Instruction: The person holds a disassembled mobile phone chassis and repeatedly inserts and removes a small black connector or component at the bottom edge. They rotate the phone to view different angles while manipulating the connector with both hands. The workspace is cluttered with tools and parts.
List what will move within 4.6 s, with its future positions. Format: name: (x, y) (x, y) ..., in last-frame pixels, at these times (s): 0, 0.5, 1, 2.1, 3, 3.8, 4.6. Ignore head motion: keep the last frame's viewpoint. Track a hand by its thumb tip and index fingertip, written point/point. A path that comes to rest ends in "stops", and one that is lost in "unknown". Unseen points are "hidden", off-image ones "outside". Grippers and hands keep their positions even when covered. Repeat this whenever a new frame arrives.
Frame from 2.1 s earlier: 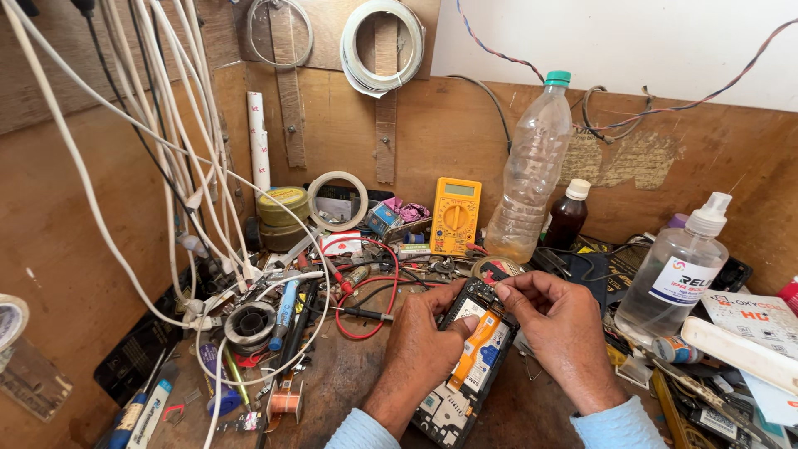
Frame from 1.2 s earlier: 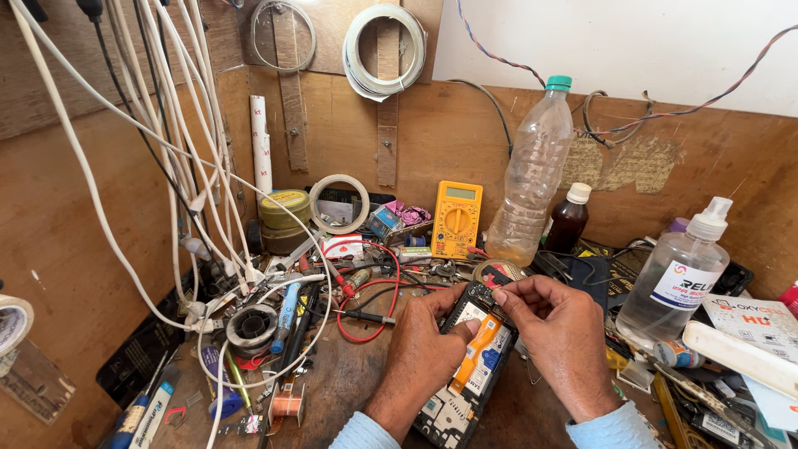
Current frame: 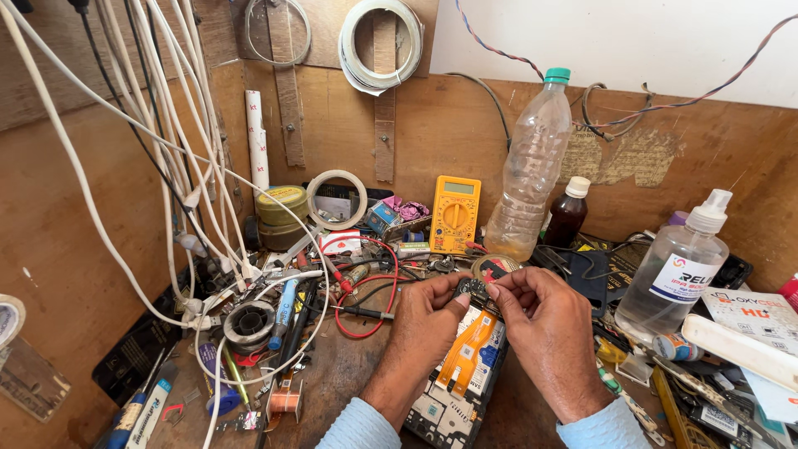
open phone chassis with orange flex cable: (463, 367) (463, 366) (463, 368) (465, 372) (466, 377) (465, 380) (464, 383)
small black phone component: (475, 289) (474, 291) (480, 294) (484, 300) (485, 304) (486, 309) (477, 317)
left hand: (469, 294)/(477, 276) (467, 294)/(480, 281) (471, 286)/(476, 282) (477, 286)/(478, 285) (470, 282)/(474, 292) (475, 295)/(473, 297) (475, 298)/(469, 304)
right hand: (493, 289)/(503, 290) (490, 294)/(500, 291) (490, 293)/(502, 293) (496, 288)/(492, 303) (502, 294)/(499, 292) (500, 299)/(492, 301) (487, 306)/(483, 315)

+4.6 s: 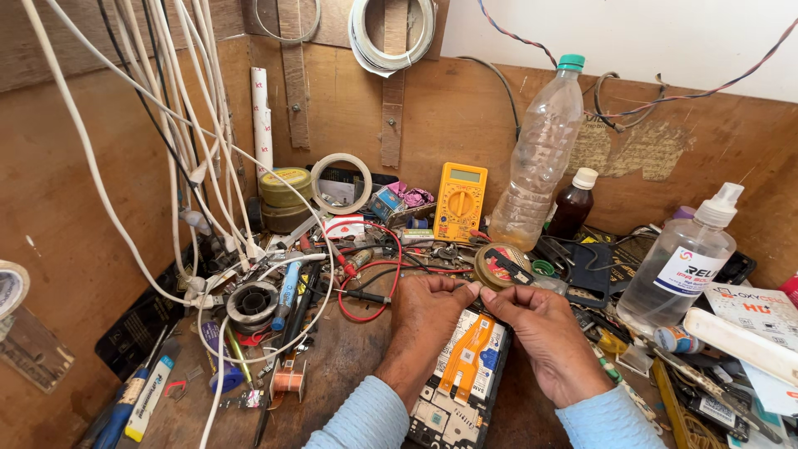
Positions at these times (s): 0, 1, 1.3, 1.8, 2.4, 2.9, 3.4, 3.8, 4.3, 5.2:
open phone chassis with orange flex cable: (463, 370) (463, 368) (464, 369) (462, 369) (461, 374) (460, 373) (459, 374) (454, 373) (458, 371) (483, 288)
left hand: (476, 286)/(470, 293) (475, 290)/(473, 289) (474, 290)/(475, 290) (478, 298)/(481, 288) (477, 299)/(474, 294) (474, 297)/(475, 291) (474, 291)/(474, 295) (471, 293)/(474, 290) (471, 291)/(470, 288) (415, 242)/(422, 241)
right hand: (488, 295)/(483, 304) (490, 290)/(481, 302) (491, 294)/(482, 303) (495, 293)/(488, 300) (490, 297)/(483, 306) (490, 296)/(480, 308) (486, 297)/(482, 313) (486, 295)/(479, 309) (483, 295)/(479, 303) (518, 294)/(511, 294)

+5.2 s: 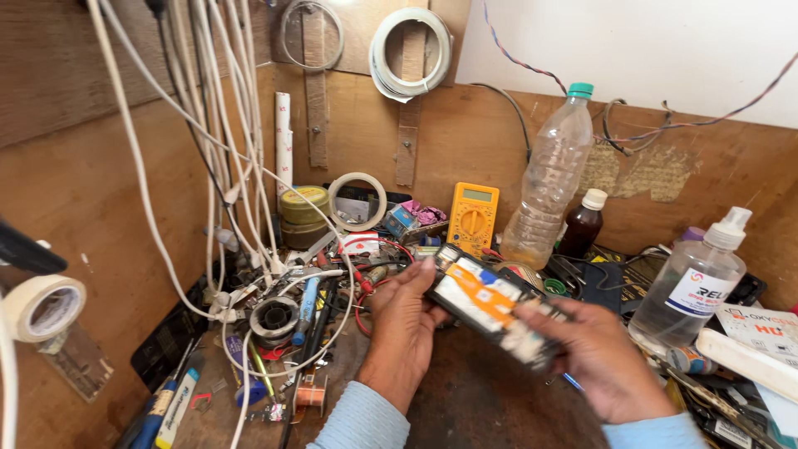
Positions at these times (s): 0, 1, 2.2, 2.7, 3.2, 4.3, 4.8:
open phone chassis with orange flex cable: (494, 306) (474, 276) (469, 268) (471, 269) (476, 271) (475, 274) (471, 268)
left hand: (427, 259)/(433, 258) (440, 270)/(478, 266) (434, 268)/(470, 263) (438, 267)/(478, 263) (442, 268)/(477, 264) (475, 293)/(479, 267) (474, 297)/(466, 261)
right hand: (529, 312)/(522, 312) (500, 300)/(508, 298) (481, 323)/(494, 308) (481, 322)/(494, 310) (487, 317)/(499, 312) (485, 320)/(489, 319) (493, 304)/(495, 301)

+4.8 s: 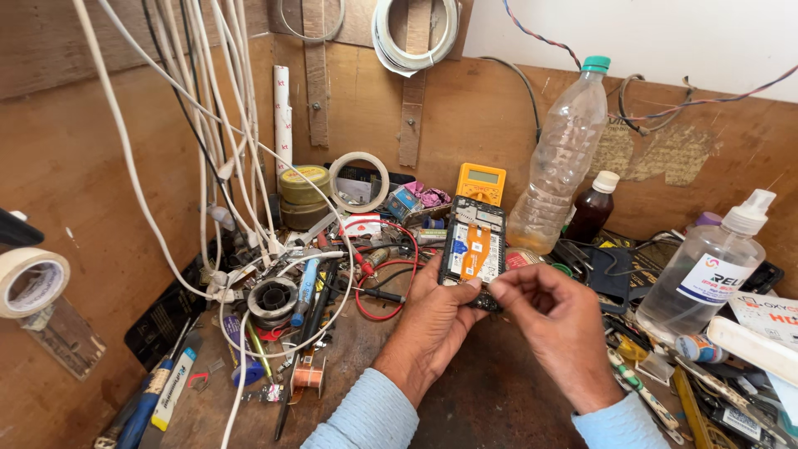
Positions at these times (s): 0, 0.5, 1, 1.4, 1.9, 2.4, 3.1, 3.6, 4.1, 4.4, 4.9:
small black phone component: (485, 299) (478, 292) (476, 296) (470, 288) (471, 293) (475, 287) (473, 289) (488, 285) (488, 294) stops
left hand: (478, 281)/(470, 245) (474, 277)/(469, 244) (476, 279)/(473, 246) (450, 244)/(469, 235) (447, 248)/(474, 235) (445, 257)/(457, 242) (446, 259)/(459, 243) (471, 284)/(474, 242) stops
right hand: (496, 288)/(499, 285) (496, 315)/(487, 286) (498, 314)/(490, 291) (493, 313)/(483, 284) (512, 318)/(485, 288) (492, 306)/(494, 278) (490, 312)/(490, 285) (498, 301)/(511, 266) (490, 310)/(503, 256) (490, 310)/(504, 257) (490, 307)/(495, 263)

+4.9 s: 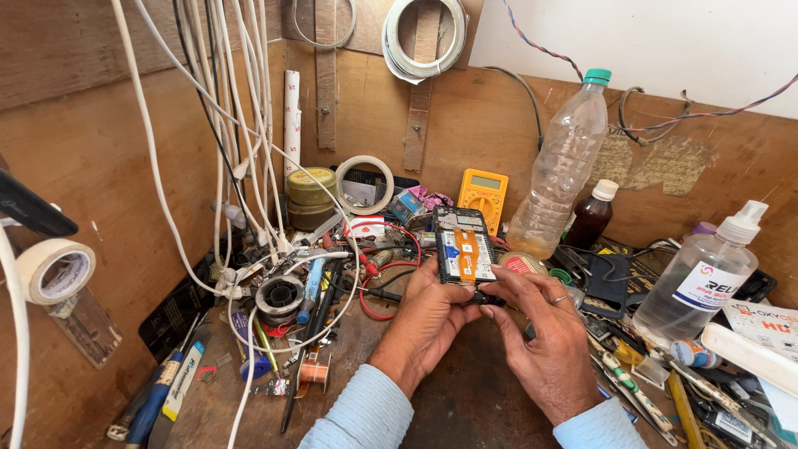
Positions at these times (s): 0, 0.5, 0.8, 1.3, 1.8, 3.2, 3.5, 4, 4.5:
left hand: (470, 291)/(474, 250) (477, 288)/(481, 257) (475, 282)/(476, 253) (478, 282)/(475, 257) (479, 289)/(478, 262) (489, 295)/(477, 263) (490, 295)/(478, 266) (477, 291)/(471, 261) (481, 293)/(472, 263)
right hand: (490, 309)/(496, 267) (511, 308)/(501, 289) (497, 312)/(505, 277) (515, 282)/(507, 276) (499, 295)/(500, 285) (494, 299)/(495, 283) (495, 300)/(498, 283) (505, 292)/(498, 281) (490, 303)/(500, 284)

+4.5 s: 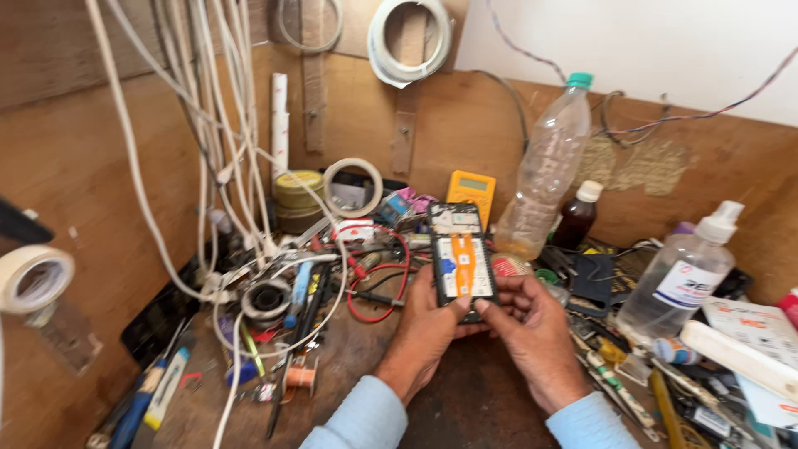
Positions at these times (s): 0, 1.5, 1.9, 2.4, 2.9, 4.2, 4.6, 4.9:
open phone chassis with orange flex cable: (463, 261) (443, 279) (446, 278) stops
small black phone component: (475, 311) (465, 326) (466, 326) stops
left hand: (470, 295)/(461, 265) (435, 266)/(445, 264) (440, 263)/(452, 259) stops
right hand: (479, 304)/(489, 285) (589, 321)/(594, 328) (565, 335)/(578, 334) (591, 312)/(602, 315) (561, 311)/(567, 322) (574, 312)/(578, 324) (574, 341)/(590, 349) (592, 357)/(600, 349)

